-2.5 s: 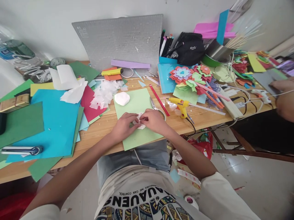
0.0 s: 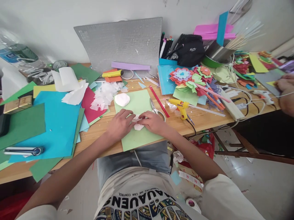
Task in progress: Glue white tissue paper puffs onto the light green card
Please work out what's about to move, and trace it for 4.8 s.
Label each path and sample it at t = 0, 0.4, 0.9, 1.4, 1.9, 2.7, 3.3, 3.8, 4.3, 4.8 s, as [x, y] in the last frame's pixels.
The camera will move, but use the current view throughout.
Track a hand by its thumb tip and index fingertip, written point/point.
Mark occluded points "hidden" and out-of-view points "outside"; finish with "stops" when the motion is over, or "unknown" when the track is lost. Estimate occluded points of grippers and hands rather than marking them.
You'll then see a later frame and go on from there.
white tissue paper puff: [138, 123] [139, 125] [139, 123] [139, 113] [137, 114] [136, 115] stops
long red strip: [159, 102] [159, 102] [159, 102] [159, 102] [159, 102] [159, 102] [159, 102] [159, 102] [160, 111] [163, 125]
left hand: [136, 122]/[136, 120] [139, 125]/[140, 120] [136, 128]/[140, 120] [138, 116]/[138, 111] [141, 108]/[140, 109] [139, 110]/[141, 111] [136, 109]/[135, 107] [137, 112]/[137, 111] stops
right hand: [141, 122]/[137, 124] [141, 125]/[137, 125] [143, 129]/[136, 124] [142, 114]/[137, 113] [142, 109]/[144, 109] [155, 119]/[156, 114] [183, 122]/[185, 122] [181, 113]/[187, 110] unknown

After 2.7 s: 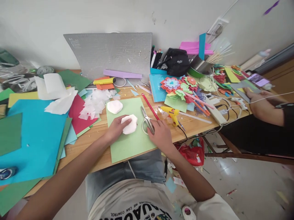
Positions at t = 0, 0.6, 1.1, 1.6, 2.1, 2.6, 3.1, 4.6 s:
yellow hot glue gun: [171, 113] [171, 113] [171, 113] [171, 113] [171, 113] [171, 113] [171, 113] [153, 108]
long red strip: [151, 108] [151, 108] [151, 108] [154, 119] [157, 135] [196, 120] hidden hidden
white-handled scissors: [147, 120] [153, 123] stops
left hand: [133, 119]/[135, 119] [129, 118]/[129, 116] [131, 121]/[130, 120] [131, 121]/[130, 119] [131, 120]/[130, 118] [132, 120]/[129, 117] [132, 121]/[131, 119] [133, 124]/[131, 123]
right hand: [149, 128]/[150, 122] [176, 129]/[177, 130] [174, 120]/[179, 118] unknown

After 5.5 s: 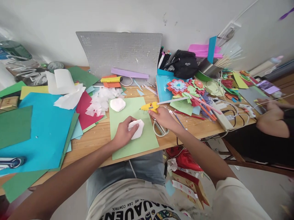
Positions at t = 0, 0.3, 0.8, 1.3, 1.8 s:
yellow hot glue gun: [151, 108] [150, 109] [152, 112] [153, 109] [149, 113]
right hand: [150, 111]/[154, 117] [148, 113]/[152, 117] [150, 116]/[154, 120] [152, 113]/[155, 118] [147, 117]/[150, 121]

